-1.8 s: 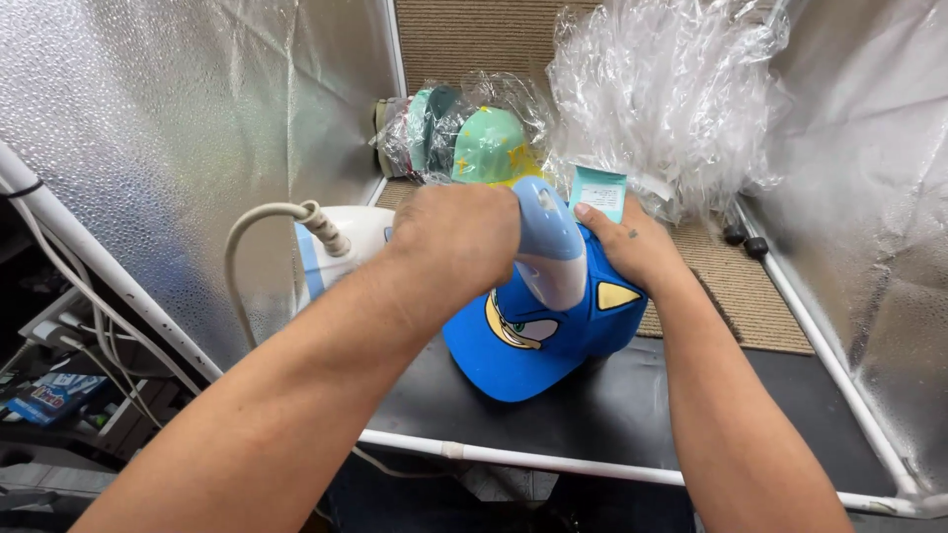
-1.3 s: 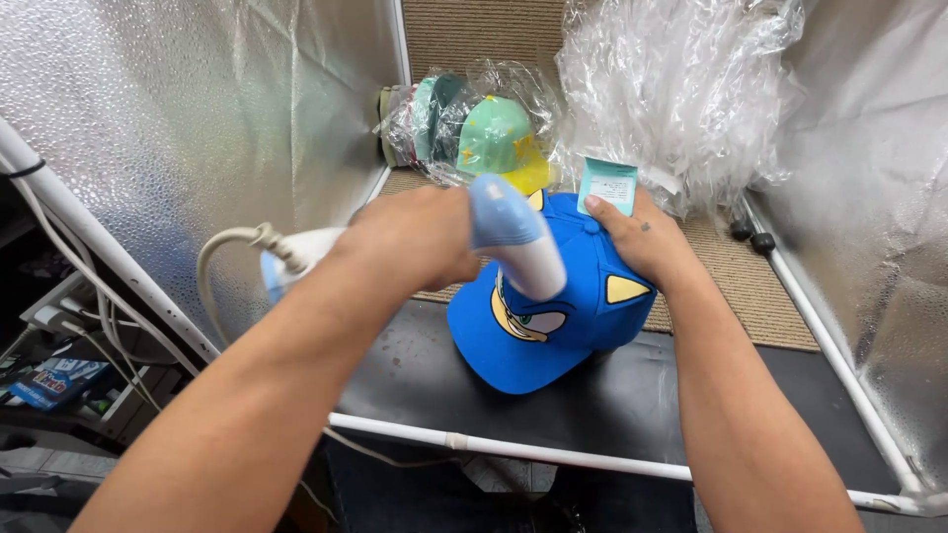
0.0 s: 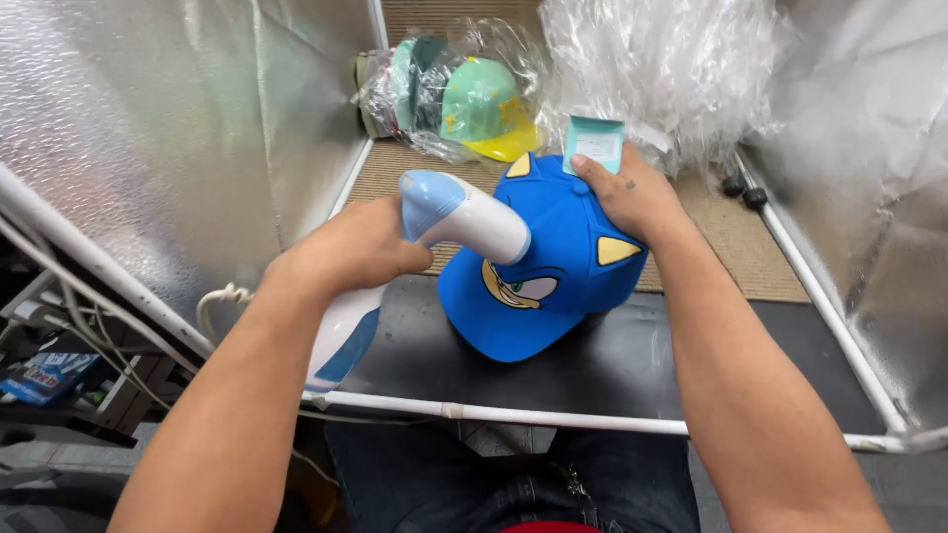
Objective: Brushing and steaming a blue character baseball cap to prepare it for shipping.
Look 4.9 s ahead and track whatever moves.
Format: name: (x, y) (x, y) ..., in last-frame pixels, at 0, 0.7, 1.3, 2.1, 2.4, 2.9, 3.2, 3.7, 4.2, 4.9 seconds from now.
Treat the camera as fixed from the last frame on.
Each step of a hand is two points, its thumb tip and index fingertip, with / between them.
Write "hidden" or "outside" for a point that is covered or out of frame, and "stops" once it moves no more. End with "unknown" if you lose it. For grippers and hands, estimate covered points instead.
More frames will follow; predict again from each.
blue Sonic baseball cap: (548, 258) (553, 271) (549, 231) (556, 255) (554, 258) (558, 255) (571, 273) (552, 235) (573, 247) (559, 255)
white and blue handheld steamer: (397, 255) (464, 191) (458, 299) (438, 330) (422, 316) (413, 307) (458, 271) (480, 329) (447, 293) (395, 311)
left hand: (437, 259)/(406, 235) (485, 185)/(497, 170) (489, 285)/(485, 276) (462, 278)/(452, 302) (454, 273)/(444, 293) (463, 279)/(428, 259) (512, 266)/(480, 242) (514, 318)/(511, 314) (478, 308)/(457, 279) (437, 328)/(424, 295)
right hand: (564, 148)/(600, 149) (577, 162)/(587, 142) (569, 153)/(606, 152) (569, 150)/(607, 149) (566, 148)/(602, 148) (567, 149)/(603, 151) (568, 153)/(601, 153) (574, 155)/(603, 148) (571, 154)/(604, 151) (566, 152)/(603, 153)

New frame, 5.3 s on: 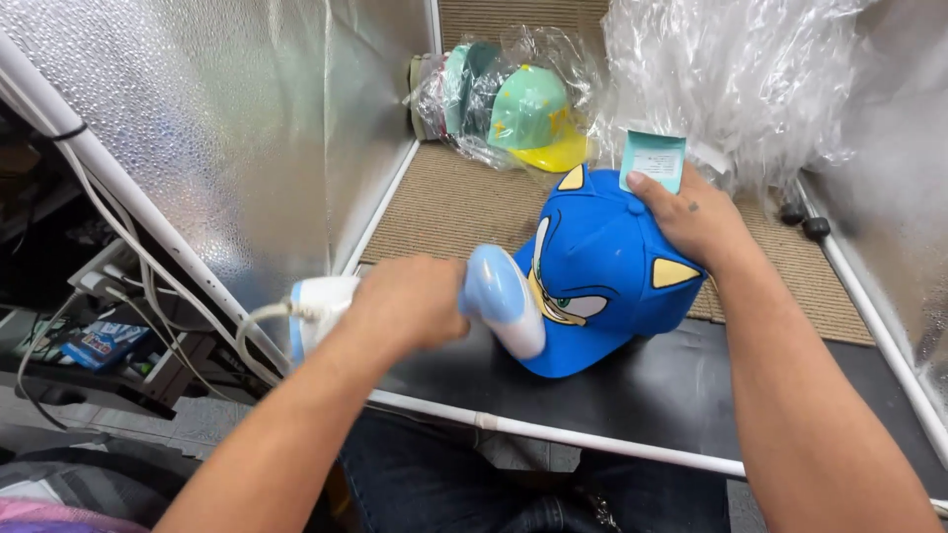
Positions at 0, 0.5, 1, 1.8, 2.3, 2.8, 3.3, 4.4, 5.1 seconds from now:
blue Sonic baseball cap: (604, 271) (603, 271) (614, 265) (609, 273) (632, 258) (606, 267) (606, 261) (609, 266) (593, 257)
white and blue handheld steamer: (430, 306) (417, 314) (464, 327) (477, 273) (561, 304) (513, 276) (463, 345) (464, 336) (518, 347)
left hand: (454, 320)/(450, 291) (448, 319)/(435, 288) (508, 350)/(484, 311) (506, 276)/(462, 251) (575, 286)/(566, 278) (533, 260)/(524, 234) (497, 370)/(463, 337) (482, 312)/(488, 318) (556, 323)/(555, 333)
right hand: (625, 167)/(660, 167) (622, 163)/(656, 164) (645, 166)/(664, 156) (695, 135)/(643, 166) (735, 209)/(677, 206) (672, 343)/(685, 316) (613, 167)/(618, 154) (604, 181)/(597, 187) (603, 185)/(599, 186)

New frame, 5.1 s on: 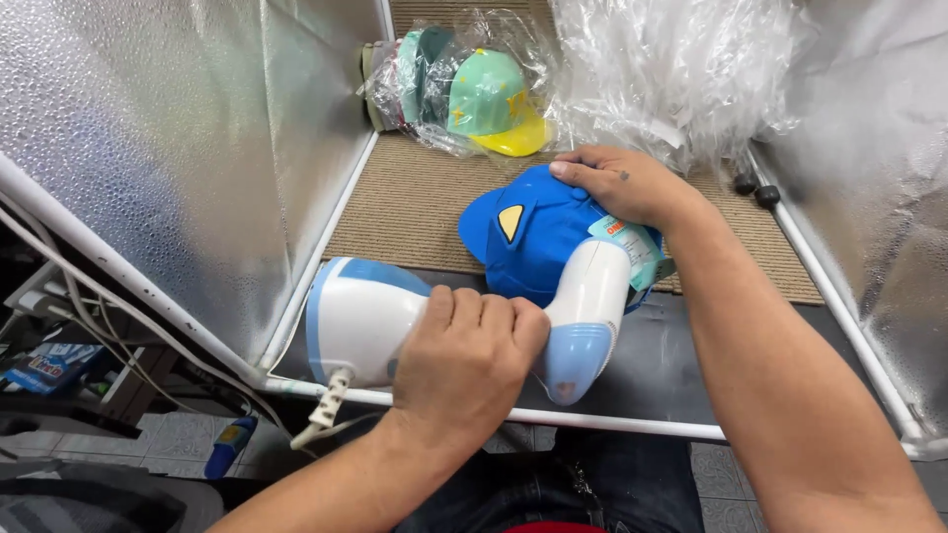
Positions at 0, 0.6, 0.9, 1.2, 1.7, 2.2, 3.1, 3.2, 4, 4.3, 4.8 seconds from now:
blue Sonic baseball cap: (551, 237) (560, 249) (556, 234) (559, 237) (557, 232) (559, 250) (562, 251) (562, 251) (563, 250) (547, 253) (560, 207)
white and blue handheld steamer: (467, 329) (387, 296) (451, 324) (424, 324) (466, 326) (385, 170) (360, 148) stops
wooden bristle brush: hidden hidden hidden hidden hidden hidden (700, 257) (705, 260) (604, 174) (493, 141) (425, 313)
left hand: (511, 304)/(510, 313) (409, 293)/(409, 284) (484, 309)/(481, 313) (453, 309)/(455, 327) (481, 316)/(481, 321) (410, 188)/(376, 178) (388, 164)/(340, 159) (391, 191)/(349, 174) (580, 266)/(489, 239) (578, 265)/(483, 243) (578, 285)/(525, 250)
right hand: (553, 164)/(552, 165) (548, 162)/(550, 162) (549, 164)/(548, 166) (550, 167)/(550, 166) (550, 166)/(549, 167) (554, 156)/(550, 161) (695, 264)/(714, 245) (694, 286)/(715, 277) (594, 161)/(597, 134) (523, 183)/(493, 175) (430, 318)/(402, 308)

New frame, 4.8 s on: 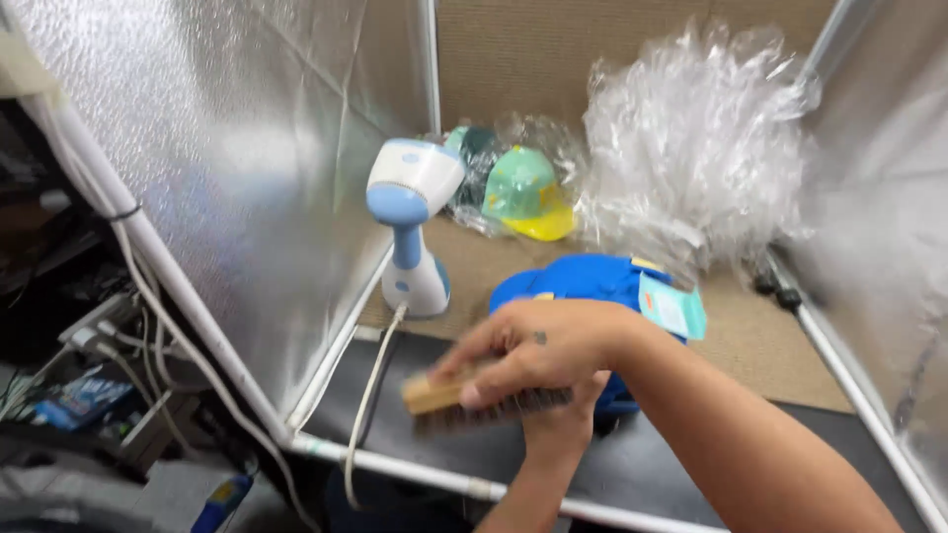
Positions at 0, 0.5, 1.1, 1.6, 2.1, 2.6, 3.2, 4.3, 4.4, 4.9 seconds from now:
blue Sonic baseball cap: (585, 293) (586, 335) (581, 357) (582, 350) (556, 344) (576, 345) (569, 341) (578, 344) (579, 332) (576, 342)
wooden bristle brush: (481, 400) (672, 282) (703, 315) (661, 282) (661, 362) (668, 304) (677, 358) (671, 337) (582, 415) (674, 294)
left hand: (605, 375)/(555, 336) (577, 362)/(505, 338) (569, 310)/(531, 274) (586, 352)/(545, 292) (547, 307)/(523, 263) (593, 291)/(555, 265) (584, 277)/(560, 250) (593, 276)/(572, 259) (592, 276)/(572, 260) (581, 276)/(569, 259)
right hand: (470, 399)/(440, 385) (671, 259)/(657, 256) (704, 329)/(717, 274) (650, 273)/(654, 254) (675, 361)/(681, 336) (671, 292)/(665, 272) (695, 350)/(698, 341) (662, 375)/(689, 361) (597, 433)/(597, 426) (673, 305)/(684, 290)

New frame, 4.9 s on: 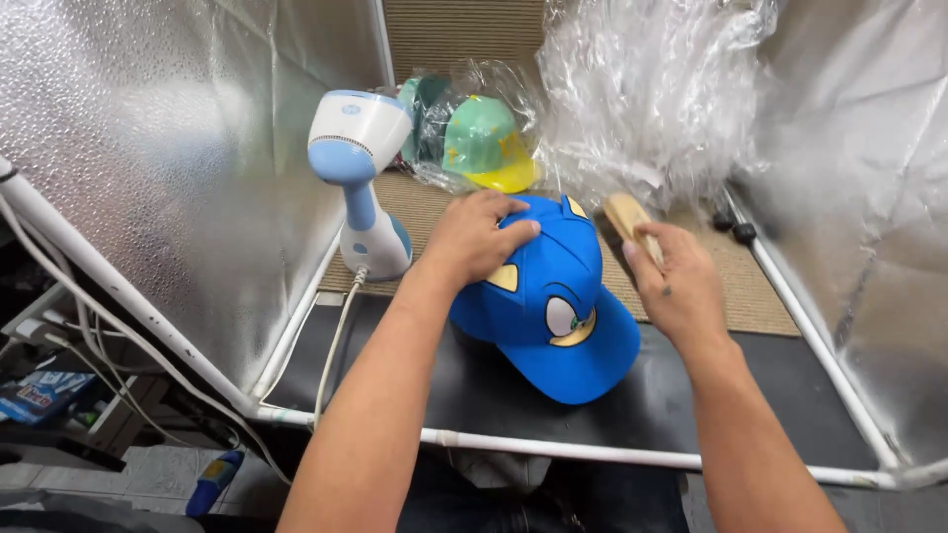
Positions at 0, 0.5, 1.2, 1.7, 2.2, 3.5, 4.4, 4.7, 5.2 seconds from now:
blue Sonic baseball cap: (545, 293) (544, 295) (539, 307) (537, 315) (542, 300) (539, 308) (536, 310) (540, 307) (542, 304)
wooden bristle brush: (630, 234) (628, 249) (653, 301) (552, 272) (476, 395) (589, 382) (646, 356) (577, 366) (602, 223)
left hand: (536, 222)/(526, 208) (527, 217)/(507, 185) (510, 234)/(479, 206) (531, 217)/(529, 202) stops
right hand: (628, 245)/(640, 230) (644, 243)/(648, 238) (663, 308)/(684, 294) (564, 319)/(564, 280) (480, 421)/(473, 398) (610, 423)/(606, 387) (659, 397)/(658, 352) (595, 388)/(583, 357) (613, 259)/(619, 237)

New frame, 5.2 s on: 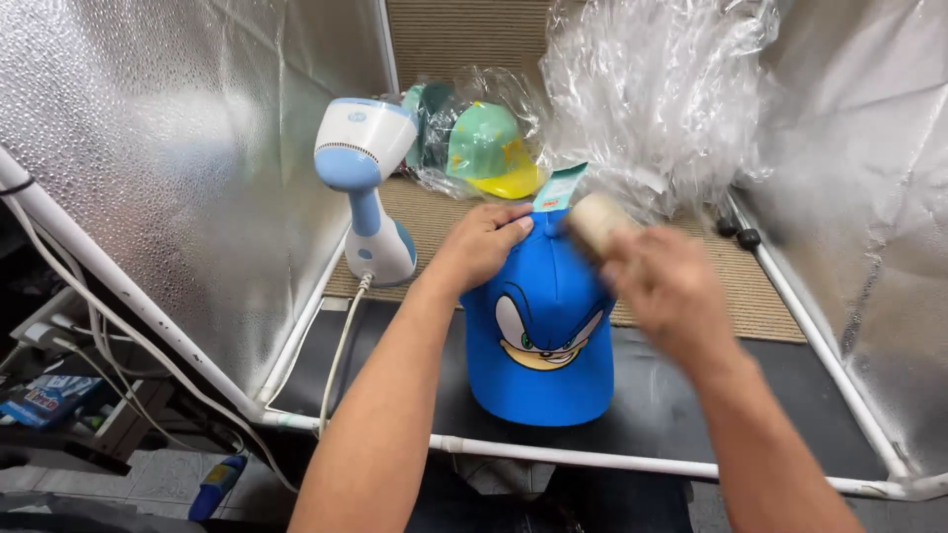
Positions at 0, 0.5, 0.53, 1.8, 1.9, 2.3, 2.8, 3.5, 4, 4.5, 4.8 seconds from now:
blue Sonic baseball cap: (541, 311) (540, 315) (536, 308) (540, 311) (541, 312) (540, 316) (543, 311) (546, 334) (530, 310) stops
wooden bristle brush: (600, 230) (627, 213) (613, 203) (632, 233) (581, 233) (625, 292) (626, 287) (555, 136) (506, 175) (465, 228) (520, 198)
left hand: (524, 221)/(529, 205) (523, 221)/(527, 211) (524, 221)/(526, 217) (523, 219)/(514, 188) (523, 218)/(515, 189) (521, 220)/(508, 200) (521, 220)/(498, 201) (601, 155)/(518, 132) (505, 195)/(495, 172) (499, 209)/(471, 211) (533, 207)/(523, 203)
right hand: (611, 265)/(617, 244) (629, 236)/(636, 211) (619, 248)/(621, 225) (652, 225)/(651, 201) (596, 244)/(590, 218) (628, 251)/(620, 247) (609, 249)/(602, 261) (534, 224)/(572, 202) (526, 315)/(548, 272) stops

